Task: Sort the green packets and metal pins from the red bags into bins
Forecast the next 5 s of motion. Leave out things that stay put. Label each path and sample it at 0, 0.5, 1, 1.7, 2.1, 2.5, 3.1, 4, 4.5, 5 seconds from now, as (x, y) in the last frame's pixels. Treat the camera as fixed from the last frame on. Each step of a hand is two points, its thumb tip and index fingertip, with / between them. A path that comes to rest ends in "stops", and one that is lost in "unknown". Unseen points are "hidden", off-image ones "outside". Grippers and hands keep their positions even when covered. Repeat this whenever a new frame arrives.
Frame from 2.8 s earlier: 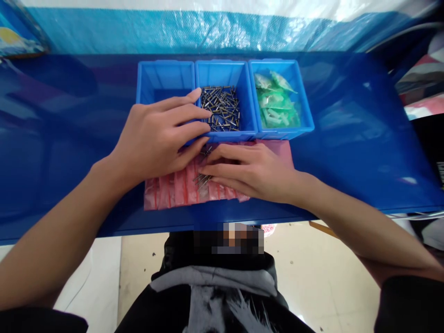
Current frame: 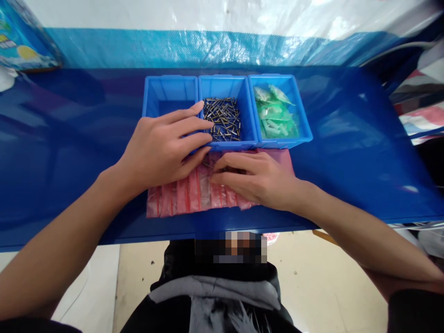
metal pin: hidden hidden hidden hidden hidden hidden hidden (206, 180) (225, 159) hidden
right hand: (222, 179)/(213, 182) (227, 166)/(220, 171) (228, 174)/(211, 178) (241, 150)/(232, 150) (226, 174)/(213, 177) (222, 178)/(207, 175) (248, 140)/(235, 122) (219, 179)/(213, 177) (227, 167)/(231, 154) (236, 162)/(221, 165)

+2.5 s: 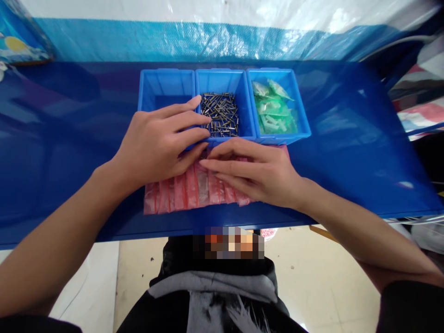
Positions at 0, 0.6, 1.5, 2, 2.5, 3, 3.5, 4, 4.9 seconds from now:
metal pin: hidden hidden (203, 177) (222, 154) hidden hidden hidden hidden hidden
right hand: (220, 174)/(204, 171) (245, 135)/(232, 116) (217, 175)/(211, 174) (225, 163)/(228, 149) (234, 158)/(218, 161) (216, 175)/(207, 166) (211, 189)/(203, 171) (210, 212)/(186, 179) (233, 147)/(228, 135)

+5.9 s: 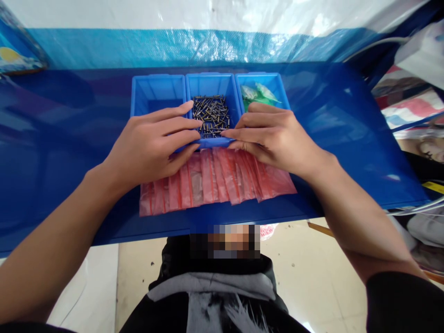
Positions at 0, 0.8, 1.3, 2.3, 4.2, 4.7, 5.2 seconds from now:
red zip bag with parts: (275, 180) (275, 180) (275, 180) (275, 180) (197, 151) (206, 113) (213, 113)
left hand: (195, 146)/(202, 138) (196, 145)/(203, 141) (199, 148)/(204, 141) (186, 136)/(158, 166) (208, 161)/(212, 151) (189, 139)/(186, 132) (190, 127)/(182, 132)
right hand: (230, 144)/(220, 136) (228, 146)/(223, 138) (227, 147)/(226, 142) (266, 131)/(319, 169) (230, 157)/(232, 166) (242, 129)/(229, 114) unknown

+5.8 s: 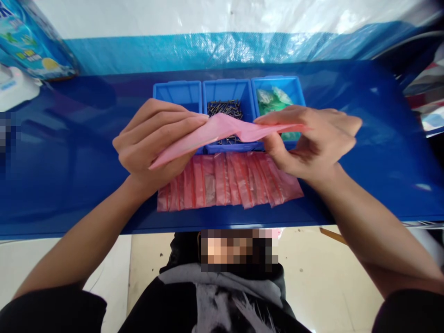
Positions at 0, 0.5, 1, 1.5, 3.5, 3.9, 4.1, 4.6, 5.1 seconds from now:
red zip bag with parts: (225, 132) (226, 136) (236, 137) (239, 113) (222, 131) (180, 109) (178, 105) (182, 110) (182, 110)
left hand: (206, 139)/(209, 124) (204, 142)/(218, 129) (206, 137)/(212, 127) (205, 124)/(222, 121) (211, 129)/(191, 159) (173, 90)/(157, 60) (166, 91)/(167, 81) (182, 106)/(185, 100) (195, 131)/(201, 114)
right hand: (260, 131)/(255, 129) (260, 135)/(251, 135) (283, 151)/(280, 104) (283, 123)/(287, 87) (255, 153)/(244, 132) (264, 131)/(265, 117) (263, 129)/(263, 123) (268, 125)/(264, 126) (267, 125)/(255, 134)

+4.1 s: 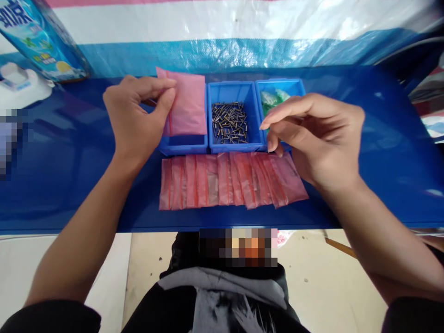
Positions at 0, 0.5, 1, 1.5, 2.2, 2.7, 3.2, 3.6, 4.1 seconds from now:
red zip bag with parts: (289, 179) (289, 179) (289, 179) (289, 179) (289, 179) (289, 176) (289, 174) (290, 172) (267, 165)
left hand: (173, 91)/(174, 81) (188, 106)/(190, 101) (199, 130)/(205, 114) (210, 153)/(221, 126) (209, 151)/(220, 133) (208, 151)/(219, 134) (207, 150)/(218, 136) (218, 157)/(223, 142) (253, 197)/(279, 128)
right hand: (268, 127)/(268, 119) (273, 122)/(269, 122) (272, 122)/(260, 131) (256, 141)/(241, 140) (218, 213)/(196, 192) (226, 199)/(219, 185) unknown

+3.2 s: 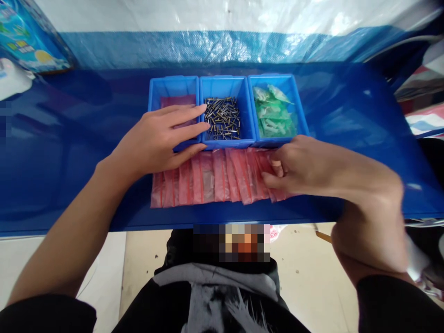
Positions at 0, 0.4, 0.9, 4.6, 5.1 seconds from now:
red zip bag with parts: (279, 169) (279, 167) (254, 160) (232, 105) (224, 122)
left hand: (199, 147)/(210, 132) (210, 153)/(214, 138) (242, 193)/(268, 123) (207, 115)/(191, 121) (220, 130)/(223, 112)

